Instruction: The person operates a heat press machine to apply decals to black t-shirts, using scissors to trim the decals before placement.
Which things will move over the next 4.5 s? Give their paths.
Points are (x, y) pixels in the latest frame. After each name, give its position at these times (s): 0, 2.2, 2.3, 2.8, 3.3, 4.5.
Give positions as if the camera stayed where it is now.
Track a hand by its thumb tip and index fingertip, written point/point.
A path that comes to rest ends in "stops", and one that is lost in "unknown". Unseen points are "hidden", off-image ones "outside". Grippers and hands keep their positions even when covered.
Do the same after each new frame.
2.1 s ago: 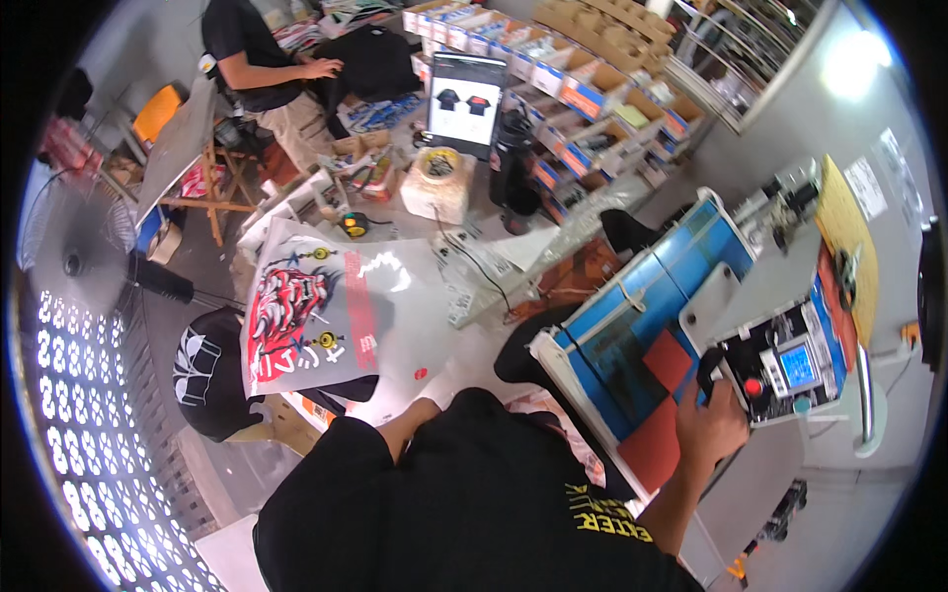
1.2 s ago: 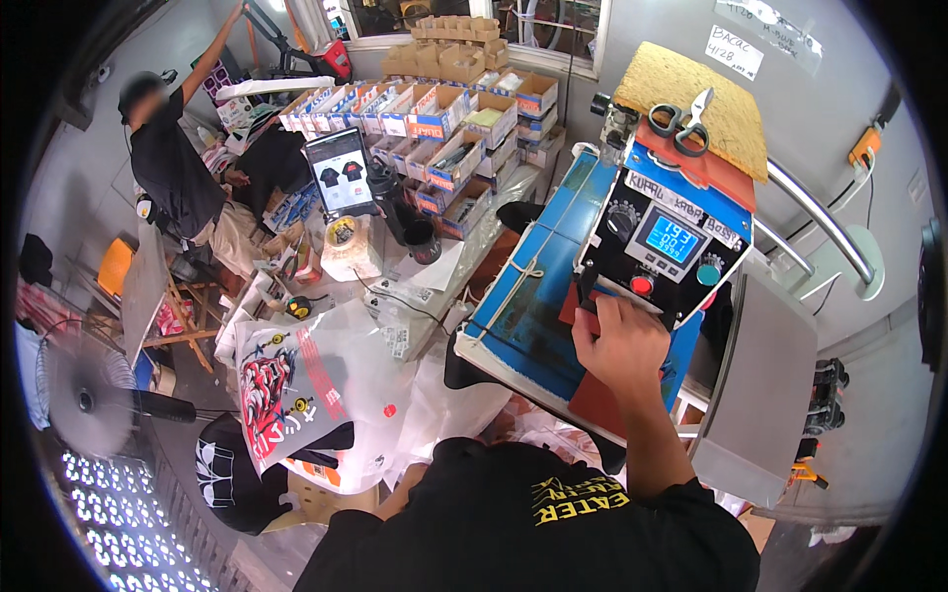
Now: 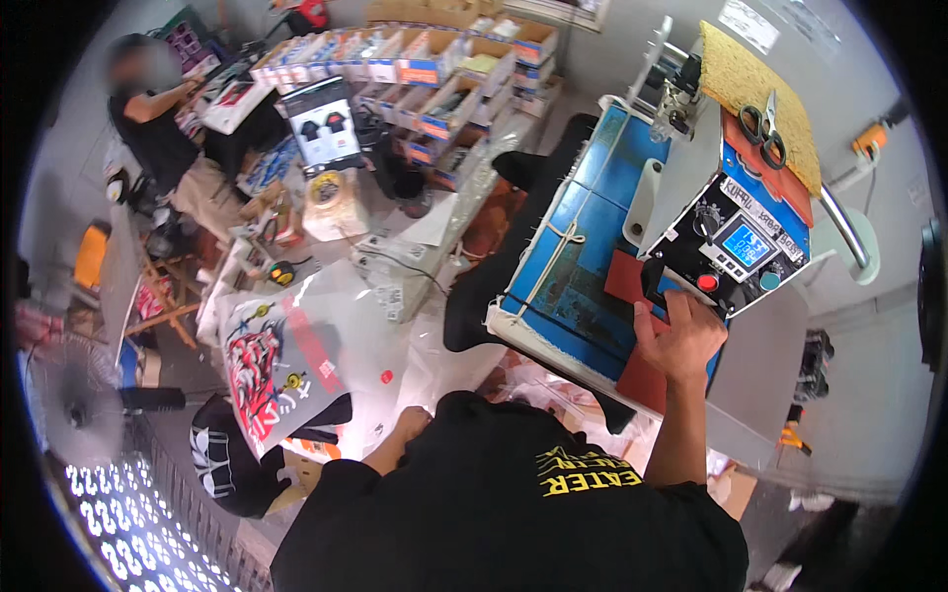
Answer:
blue heat press head with control box: (652, 237) hidden hidden hidden (789, 328) (789, 328)
black t-shirt with car print: (481, 296) outside hidden outside outside hidden
transfer sheet with red demon print: (279, 370) (279, 370) (279, 370) (279, 370) (279, 370) (260, 348)

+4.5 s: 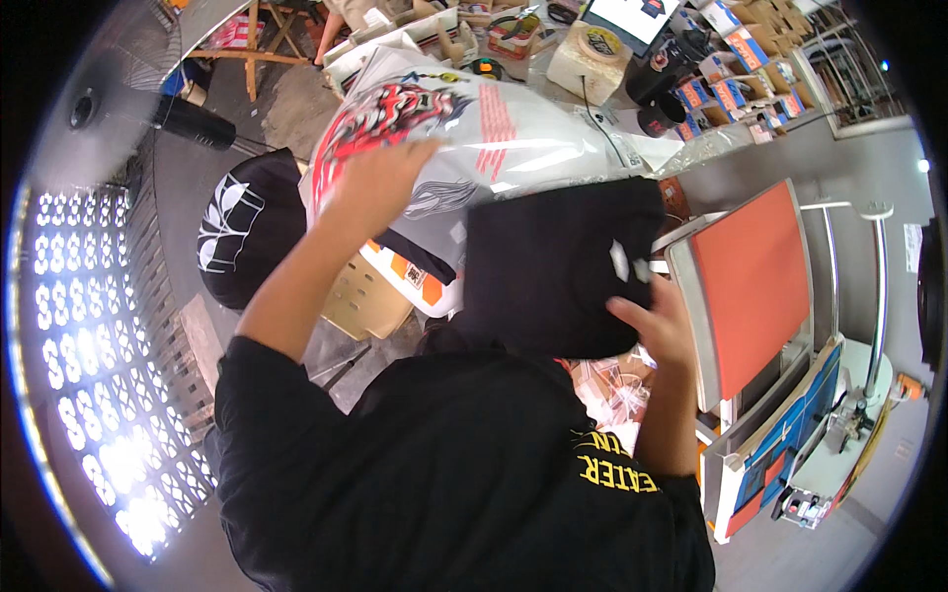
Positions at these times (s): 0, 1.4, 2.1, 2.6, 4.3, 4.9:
plain black t-shirt: (555, 269) (681, 377) (771, 302) (720, 287) (740, 310) (707, 299)
small red silicone pad: (776, 471) (776, 471) (776, 471) (776, 471) (780, 396) (808, 250)
transfer sheet with red demon print: (407, 126) (484, 121) stops
left hand: (408, 169)/(432, 143) (704, 294)/(709, 284) (804, 165)/(797, 150) (712, 192)/(705, 204) (736, 235)/(723, 246) (803, 239)/(811, 241)
right hand: (606, 302)/(606, 276) (700, 461)/(709, 460) (837, 369)/(839, 375) (759, 374)/(752, 360) (760, 407)/(771, 403) (759, 292)/(767, 291)

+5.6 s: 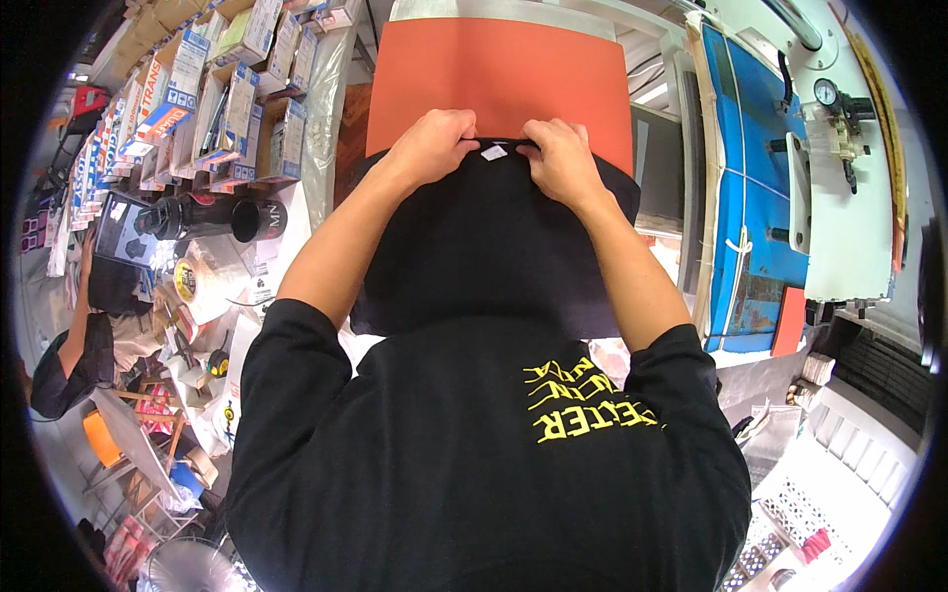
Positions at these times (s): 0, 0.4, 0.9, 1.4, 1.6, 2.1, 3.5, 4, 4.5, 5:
small neck label decal: hidden hidden hidden hidden hidden hidden (76, 133) (472, 262) (500, 168) (497, 170)
left hand: (474, 145)/(464, 135) (473, 145)/(460, 139) (474, 185)/(478, 144) (389, 164)/(382, 152) (167, 177)/(165, 173) (101, 195)/(98, 185) (76, 153)/(77, 154) (450, 279)/(456, 263) (477, 212)/(481, 180) (480, 213)/(481, 173)
right hand: (525, 148)/(527, 141) (525, 148)/(528, 141) (515, 179)/(520, 158) (488, 166)/(499, 146) (498, 170)/(511, 150) (515, 170)/(523, 154) (502, 172)/(511, 142) (485, 258)/(486, 263) (516, 181)/(527, 157) (515, 210)/(524, 178)

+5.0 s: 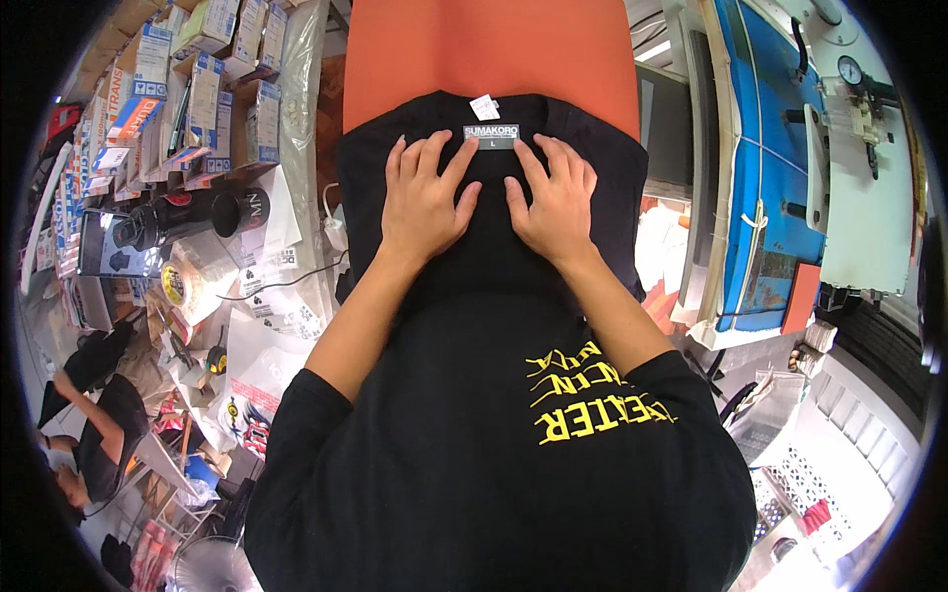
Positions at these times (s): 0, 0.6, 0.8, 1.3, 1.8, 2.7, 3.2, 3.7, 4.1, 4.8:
blue heat press head with control box: (804, 170) (804, 170) (804, 170) (804, 170) (807, 170) (679, 261) (473, 374) (400, 387) (440, 368) (477, 371)
left hand: (475, 186)/(474, 142) (476, 184)/(475, 141) (475, 184)/(476, 141) (463, 150)/(473, 125) (305, 250)/(305, 246) (411, 329)/(407, 325) (398, 314)/(397, 312) (408, 351)/(412, 349) (411, 347)/(411, 350) (421, 352)/(420, 350)
right hand: (513, 181)/(522, 145) (513, 180)/(519, 144) (513, 180)/(519, 145) (512, 174)/(524, 140) (848, 280)/(841, 278) (717, 284)/(836, 304) (535, 278)/(746, 295) (532, 334)/(580, 318) (514, 303)/(519, 287) (515, 306)/(516, 290)

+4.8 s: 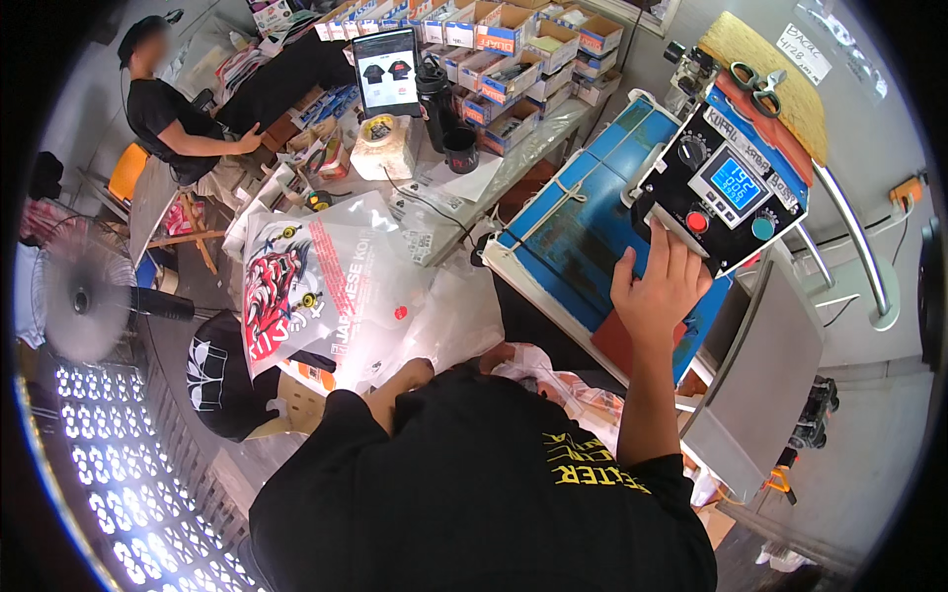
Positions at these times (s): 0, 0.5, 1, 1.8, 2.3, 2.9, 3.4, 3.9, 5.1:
left hand: (429, 373)/(427, 374) (456, 322)/(452, 326) unknown

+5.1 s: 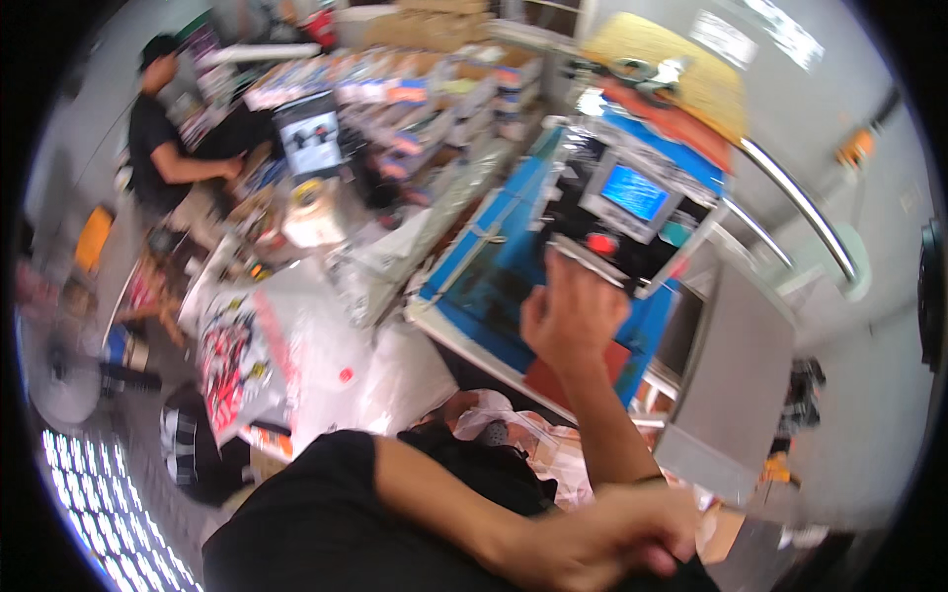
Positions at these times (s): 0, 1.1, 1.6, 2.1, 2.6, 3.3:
blue heat press head with control box: (563, 237) (575, 245) (674, 295) (746, 351) (747, 361) (757, 369)
small red silicone pad: hidden hidden hidden hidden (567, 222) (740, 406)
left hand: (631, 576)/(656, 563) (385, 347)/(388, 355) (528, 226)/(527, 219) (545, 242)/(551, 235) (560, 193)/(570, 182) (600, 249)/(602, 245)
right hand: (546, 295)/(559, 250) (548, 283)/(564, 302) (687, 345)/(698, 370) (764, 394)/(770, 397) (777, 401)/(783, 406) (783, 422)/(792, 428)

